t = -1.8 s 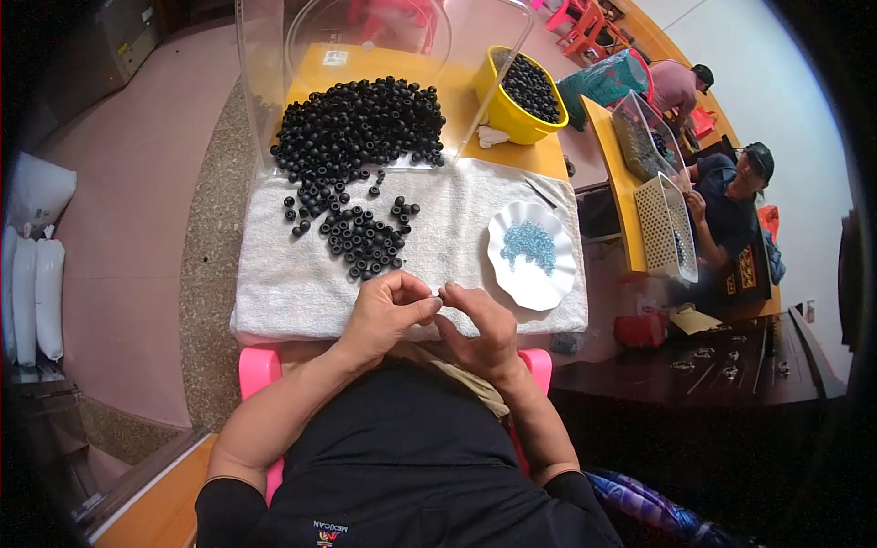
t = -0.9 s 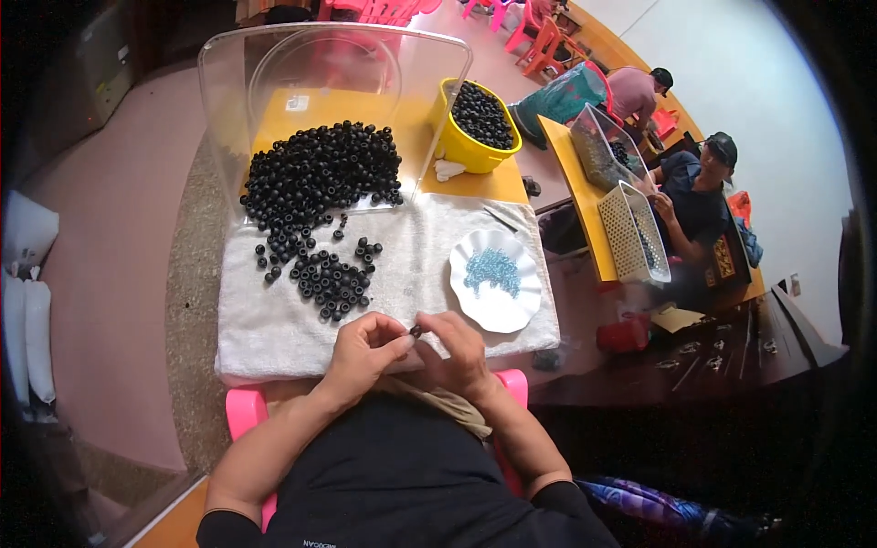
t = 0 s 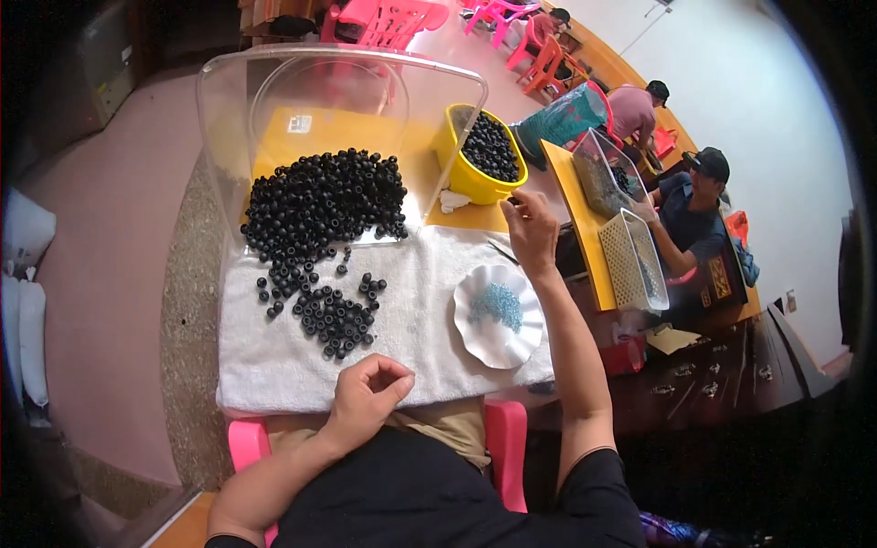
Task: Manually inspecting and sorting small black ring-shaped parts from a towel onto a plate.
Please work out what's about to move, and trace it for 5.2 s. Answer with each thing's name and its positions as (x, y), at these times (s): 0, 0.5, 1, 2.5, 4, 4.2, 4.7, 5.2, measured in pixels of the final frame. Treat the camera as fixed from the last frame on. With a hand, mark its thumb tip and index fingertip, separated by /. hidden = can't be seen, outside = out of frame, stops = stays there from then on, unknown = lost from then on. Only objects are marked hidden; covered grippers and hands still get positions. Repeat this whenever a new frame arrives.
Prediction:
black ring-shaped bead: (511, 200) (511, 159) hidden hidden hidden hidden hidden hidden
black ring-shaped bead: hidden hidden hidden (385, 348) (413, 364) (412, 362) (410, 363) (404, 360)
left hand: (409, 381)/(406, 376) (409, 383)/(407, 377) (417, 385)/(414, 380) (387, 354)/(382, 345) (407, 363)/(408, 358) (407, 364)/(408, 357) (404, 365)/(406, 360) (400, 367)/(399, 359)
right hand: (504, 204)/(512, 193) (507, 164)/(513, 154) (387, 264)/(384, 251) (392, 365)/(389, 348) (424, 368)/(419, 366) (421, 369)/(418, 364) (418, 372)/(417, 365) (410, 369)/(408, 359)

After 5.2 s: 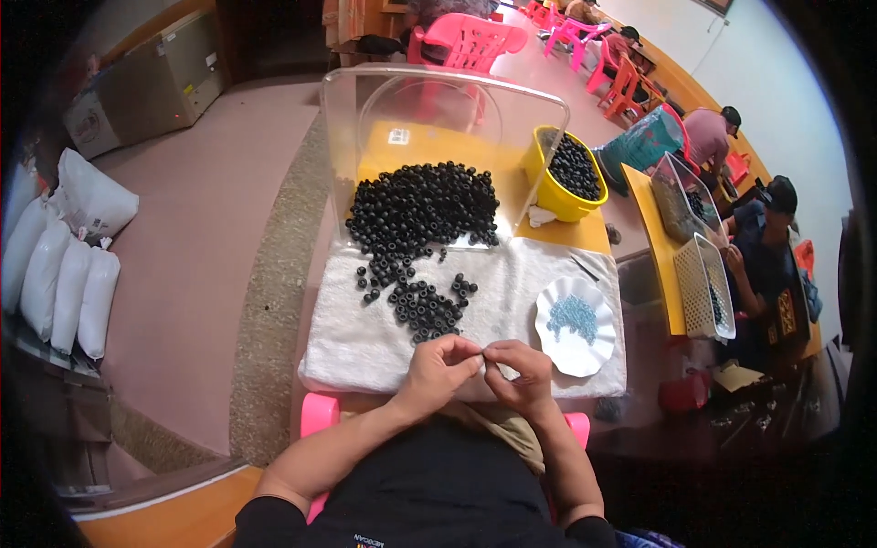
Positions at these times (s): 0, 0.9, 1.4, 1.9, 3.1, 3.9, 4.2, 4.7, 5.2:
tiny black insert piece: hidden (488, 312) (488, 312) (488, 312) (488, 312) (488, 312) (487, 320) (483, 335) (483, 342)
left hand: (480, 361)/(479, 354) (477, 357)/(477, 351) (471, 350)/(470, 345) (474, 354)/(474, 346) (474, 351)/(475, 347) (469, 346)/(470, 341) (473, 347)/(472, 342) stops
right hand: (488, 364)/(489, 353) (522, 312)/(518, 304) (549, 339)/(548, 330) (501, 341)/(491, 326) (487, 353)/(485, 346) (501, 325)/(500, 318) (496, 315)/(489, 308) (486, 341)/(484, 334) (487, 347)/(486, 338)

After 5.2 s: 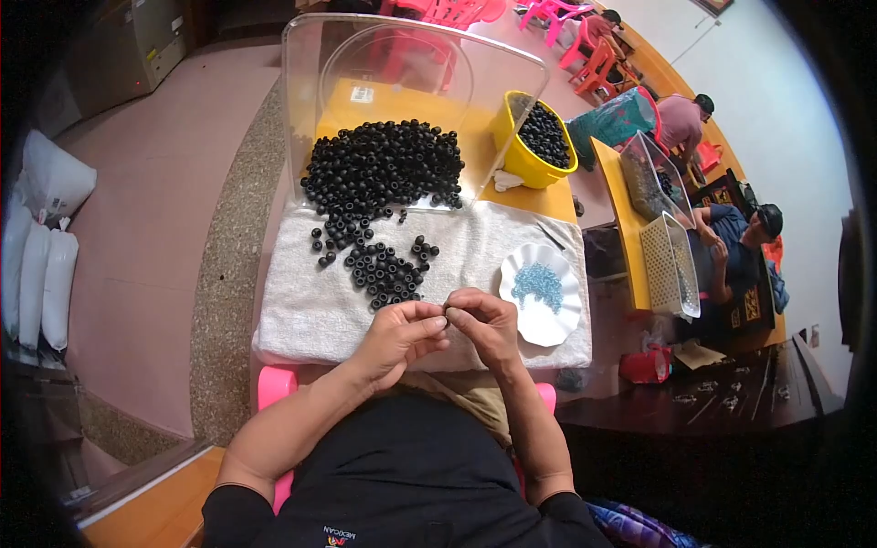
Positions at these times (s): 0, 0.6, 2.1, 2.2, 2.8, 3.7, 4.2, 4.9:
black ring-shaped bead: (447, 316) (449, 320) (447, 317) (446, 315) (446, 319) (545, 219) (556, 149) hidden
left hand: (438, 317)/(444, 313) (444, 326)/(445, 320) (436, 318)/(437, 312) (436, 318)/(437, 312) (438, 323)/(435, 319) (448, 328)/(448, 324) (444, 331)/(446, 323) (454, 342)/(454, 335)
right hand: (450, 315)/(448, 306) (456, 329)/(454, 317) (449, 329)/(456, 309) (445, 331)/(456, 309) (442, 328)/(452, 308) (540, 224)/(545, 215) (553, 147)/(555, 142) (448, 256)/(444, 238)

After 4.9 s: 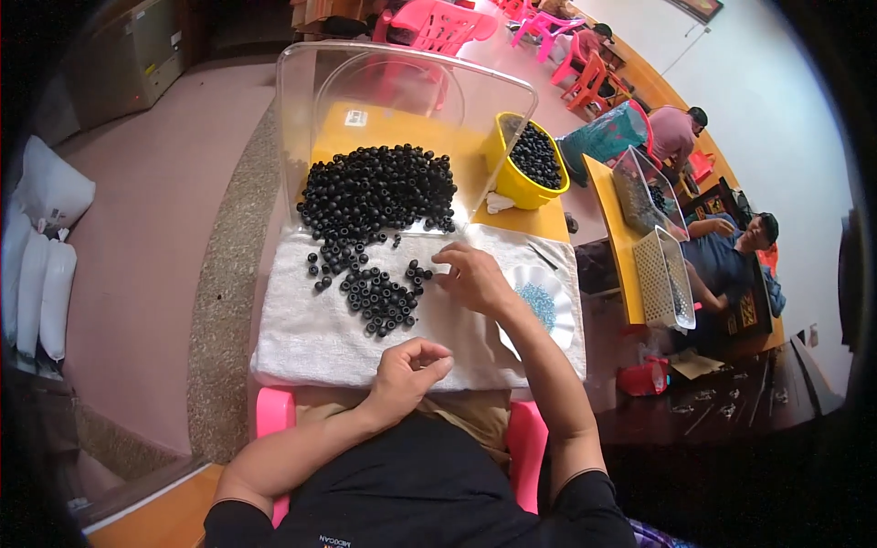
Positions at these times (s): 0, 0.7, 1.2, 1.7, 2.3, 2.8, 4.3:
black ring-shaped bead: (428, 274) (438, 311) (439, 346) (446, 353) (447, 357) hidden (449, 361)
left hand: (447, 363)/(448, 356) (430, 336)/(430, 331) (437, 352)/(439, 346) (443, 356)/(444, 353) (445, 359)/(444, 354) unknown
right hand: (441, 279)/(437, 260) (440, 320)/(435, 302) (441, 364)/(445, 341) (515, 339)/(518, 329) (517, 328)/(518, 323) (516, 323)/(516, 319) (521, 340)/(516, 336)

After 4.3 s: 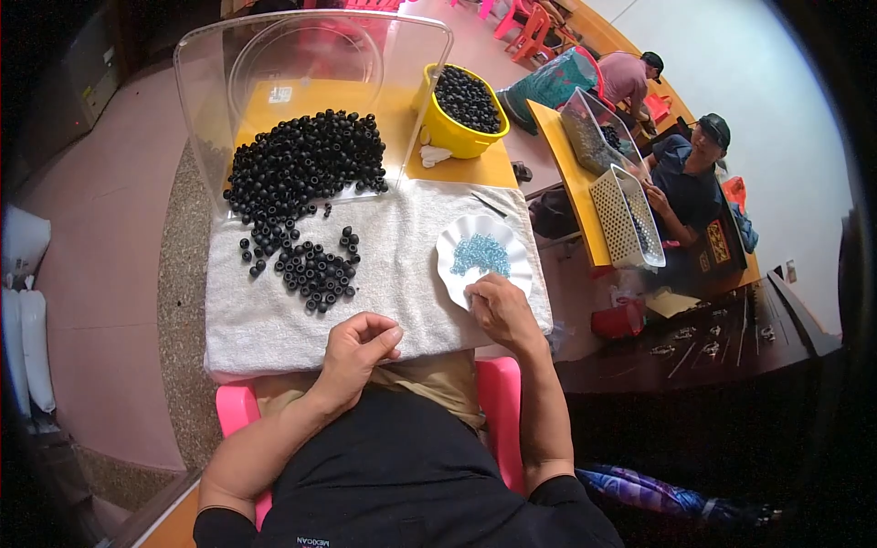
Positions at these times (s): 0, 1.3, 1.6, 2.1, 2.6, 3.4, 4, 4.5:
right hand: (476, 296)/(471, 292) (451, 307)/(442, 300) (421, 324)/(411, 317) (406, 332)/(395, 318) (409, 332)/(400, 319) (419, 331)/(411, 332) stops

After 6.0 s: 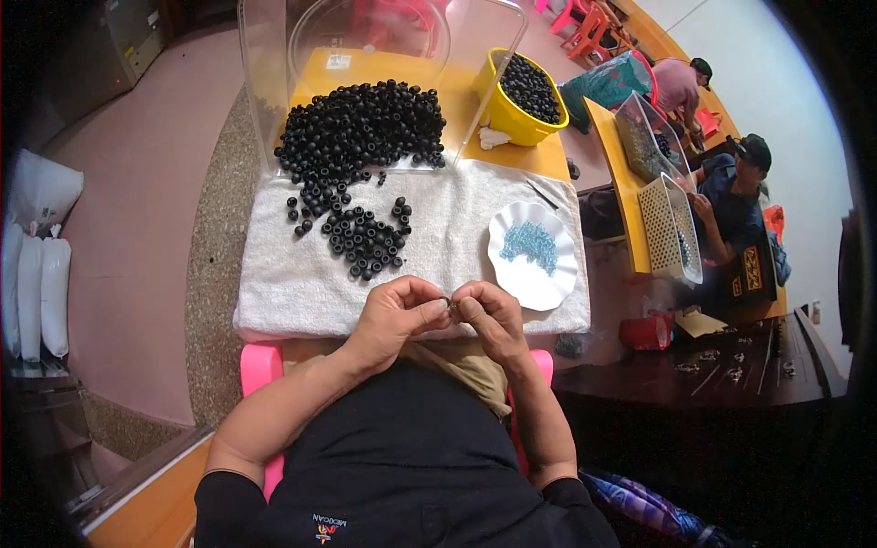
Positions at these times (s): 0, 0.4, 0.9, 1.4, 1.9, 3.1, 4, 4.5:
black ring-shaped bead: (449, 303) (440, 294) (434, 287) (445, 300) (448, 301) (436, 292) (442, 301) (441, 299)
right hand: (459, 301)/(451, 303) (461, 298)/(461, 291) (472, 296)/(474, 288) (450, 307)/(446, 295) (453, 308)/(457, 296) (446, 315)/(469, 263) (449, 308)/(446, 300) (445, 309)/(445, 297)

